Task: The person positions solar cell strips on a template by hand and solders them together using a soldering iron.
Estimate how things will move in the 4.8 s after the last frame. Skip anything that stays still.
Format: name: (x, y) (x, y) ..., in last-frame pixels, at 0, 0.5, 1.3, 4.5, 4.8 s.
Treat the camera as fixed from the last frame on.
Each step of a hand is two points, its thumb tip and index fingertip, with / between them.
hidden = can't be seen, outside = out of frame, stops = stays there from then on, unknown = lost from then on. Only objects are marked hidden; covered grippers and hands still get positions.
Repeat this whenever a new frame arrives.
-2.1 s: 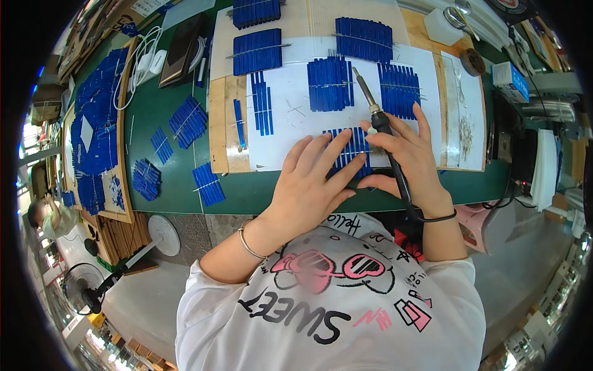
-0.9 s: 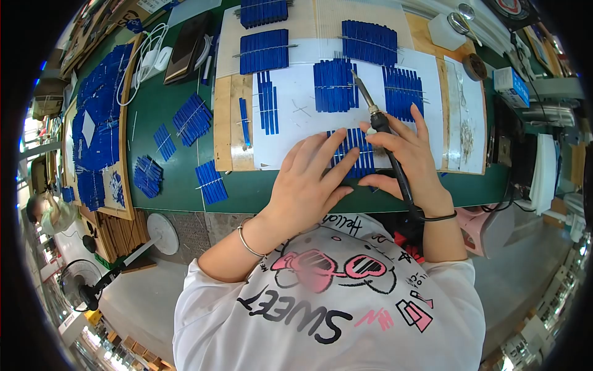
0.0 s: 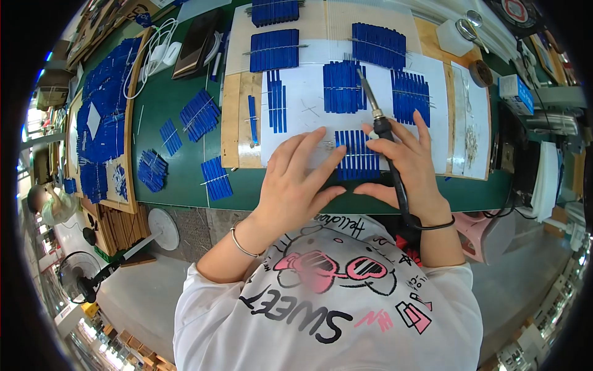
black-handled soldering iron: (386, 141) (379, 139) (422, 144) (554, 194) (449, 188)
left hand: (335, 190)/(342, 149) (339, 192)/(351, 155) (358, 208)/(366, 186) unknown
right hand: (358, 188)/(371, 145) (353, 183)/(364, 145) (405, 153)/(409, 134) (543, 246)/(551, 160) (459, 209)/(439, 167)

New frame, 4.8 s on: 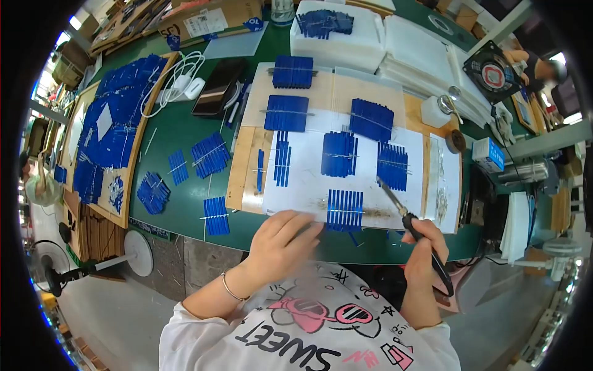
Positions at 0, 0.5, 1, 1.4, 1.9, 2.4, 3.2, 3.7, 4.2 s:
black-handled soldering iron: (418, 237) (390, 244) (390, 242) (393, 244) (407, 220) (370, 203) (383, 208) (410, 204) (410, 206)
comb-like string of blue solar cell strips: (345, 211) (345, 211) (345, 211) (345, 211) (345, 211) (352, 209) (351, 217) (351, 218) (337, 152)
left hand: (309, 240)/(318, 224) (323, 242)/(333, 221) (324, 235)/(333, 205) (327, 242)/(332, 201) (326, 262)/(337, 247) (335, 241)/(343, 211) (334, 264)/(341, 254) (354, 255)/(361, 237) (344, 181)/(348, 168)
right hand: (425, 251)/(410, 221) (375, 238)/(380, 233) (374, 237)/(379, 231) (375, 241)/(378, 235) (380, 228)/(392, 210) (344, 231)/(359, 203) (359, 217)/(366, 204) (391, 209)/(396, 195) (393, 210)/(399, 193)

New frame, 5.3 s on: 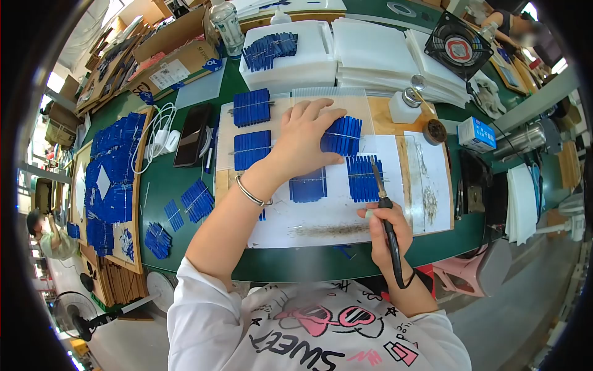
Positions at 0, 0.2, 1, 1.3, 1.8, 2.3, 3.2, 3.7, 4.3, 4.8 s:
black-handled soldering iron: (387, 218) (390, 218) (314, 241) (310, 220) (383, 212) (374, 220) (336, 221) (418, 220) (468, 236) (473, 154)
comb-like string of blue solar cell strips: hidden hidden (242, 215) (240, 220) (280, 227) (318, 233) stops
left hand: (334, 158)/(343, 113) (332, 158)/(341, 112) (253, 239)/(222, 193) (250, 244)/(220, 201) unknown
right hand: (371, 220)/(372, 210) (374, 219)/(375, 210) (309, 244)/(301, 242) (302, 225)/(293, 219) (362, 216)/(368, 205) (361, 219)/(357, 217) (315, 256)/(323, 224) (431, 239)/(417, 201) (467, 225)/(467, 223) (465, 142)/(464, 141)

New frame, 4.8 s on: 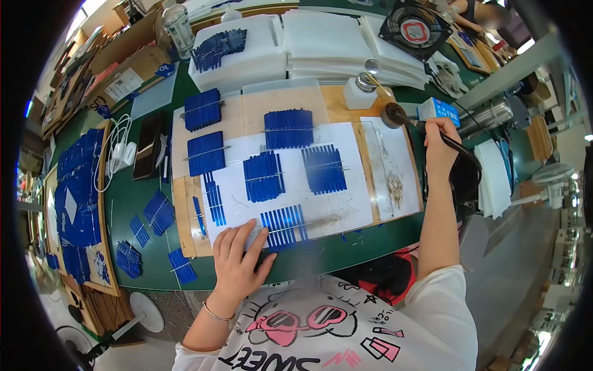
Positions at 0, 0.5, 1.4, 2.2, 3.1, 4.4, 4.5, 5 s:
black-handled soldering iron: (435, 134) (422, 182) (344, 249) (351, 252) (366, 220) (305, 220) stops
comb-like string of blue solar cell strips: (284, 228) (284, 228) (284, 230) (278, 229) (278, 231) (279, 233) (280, 233) (278, 238)
left hand: (269, 255)/(263, 230) (267, 254)/(264, 230) (287, 261)/(295, 249) (298, 259)/(291, 216) (294, 293)/(303, 278) (282, 262)/(279, 231) (282, 261)/(279, 231) (279, 283)/(287, 272)
right hand: (427, 122)/(425, 121) (419, 172)/(415, 169) (328, 250)/(333, 241) (335, 248)/(338, 241) (357, 230)/(369, 206) (289, 255)/(288, 223) (289, 255)/(288, 223) (288, 244)/(288, 224)

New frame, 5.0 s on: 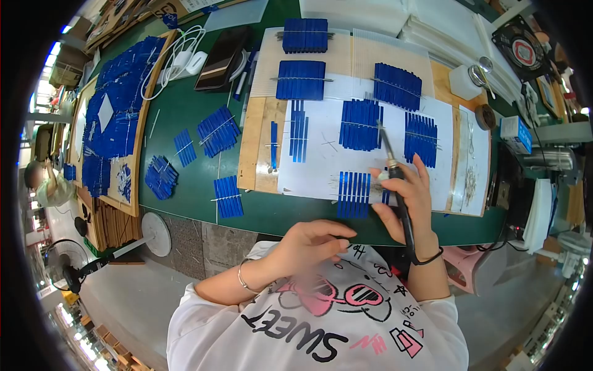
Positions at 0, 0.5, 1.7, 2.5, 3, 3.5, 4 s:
black-handled soldering iron: (398, 185) (422, 187) (417, 189) (416, 189) (421, 185) (409, 183) (414, 184)
comb-like string of blue solar cell strips: (354, 195) (325, 193) (221, 130) hidden hidden hidden hidden
comb-like string of blue solar cell strips: hidden hidden hidden (221, 131) (324, 187) (363, 185) (363, 184)
left hand: (341, 244)/(352, 234) (321, 235)/(332, 222) (226, 146)/(207, 113) (233, 149)/(212, 112) (321, 210)/(324, 158) (356, 210)/(366, 158) (343, 215)/(355, 181)
right hand: (370, 205)/(380, 183) (400, 194)/(409, 175) (395, 195)/(402, 177) (394, 195)/(401, 177) (389, 196)/(407, 174) (378, 215)/(397, 180) (376, 216)/(398, 181)

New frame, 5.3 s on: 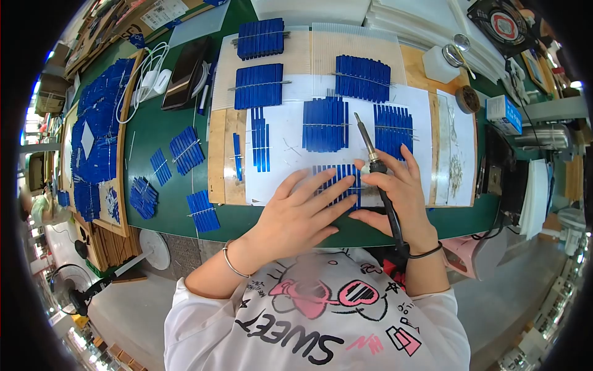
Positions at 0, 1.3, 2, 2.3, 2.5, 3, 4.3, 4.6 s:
black-handled soldering iron: (382, 181) (381, 181) (413, 225) (412, 225) (410, 226) (414, 225) (416, 200) (418, 200)
pair of blue solar cell strips: (358, 188) (356, 187) (353, 190) (353, 190) (353, 190) (353, 190) (353, 190) (351, 199)
right hand: (355, 210)/(364, 178) (350, 214)/(366, 180) (399, 220)/(399, 209) (394, 224)/(395, 212) (391, 224)/(392, 212) (398, 224)/(397, 212) (411, 197)/(409, 182) (412, 196)/(410, 182)

